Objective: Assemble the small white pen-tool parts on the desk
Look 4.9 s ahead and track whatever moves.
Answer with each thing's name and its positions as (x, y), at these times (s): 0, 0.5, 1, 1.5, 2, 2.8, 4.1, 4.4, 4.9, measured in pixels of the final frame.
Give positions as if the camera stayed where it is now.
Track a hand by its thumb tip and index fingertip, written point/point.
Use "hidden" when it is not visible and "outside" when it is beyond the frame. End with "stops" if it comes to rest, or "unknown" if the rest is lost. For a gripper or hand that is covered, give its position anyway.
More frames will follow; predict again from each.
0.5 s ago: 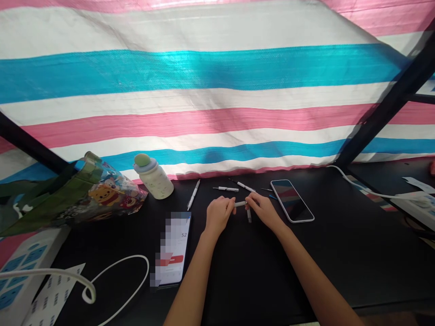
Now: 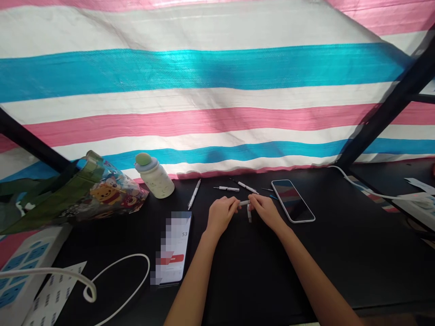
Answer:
short white-grey pen barrel: (243, 203) (243, 201) (242, 201) (239, 203) (243, 213) stops
left hand: (238, 201)/(239, 210) (240, 203)/(241, 200) (240, 205)/(240, 202) (240, 207)/(241, 203) (239, 205)/(242, 206) (234, 204)/(236, 202) stops
right hand: (249, 196)/(251, 209) (249, 197)/(253, 209) (249, 198)/(253, 209) (251, 197)/(250, 203) (253, 197)/(252, 201) (251, 200)/(251, 203) (251, 201)/(250, 203) (250, 202)/(250, 203) (249, 212)/(247, 206)

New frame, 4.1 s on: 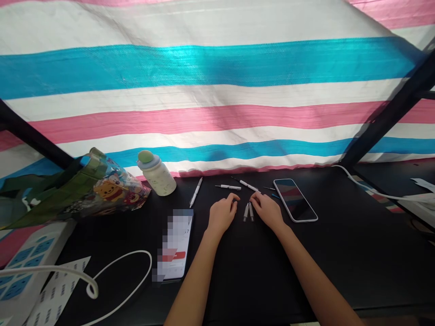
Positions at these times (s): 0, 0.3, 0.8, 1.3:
short white-grey pen barrel: (251, 212) (251, 212) (250, 208) (247, 199)
left hand: (236, 203)/(238, 200) (236, 203)/(238, 200) (237, 205)/(239, 201) (244, 204)/(244, 200)
right hand: (253, 200)/(252, 202) (252, 201)/(252, 202) (251, 210)/(249, 204) (249, 198)/(250, 196)

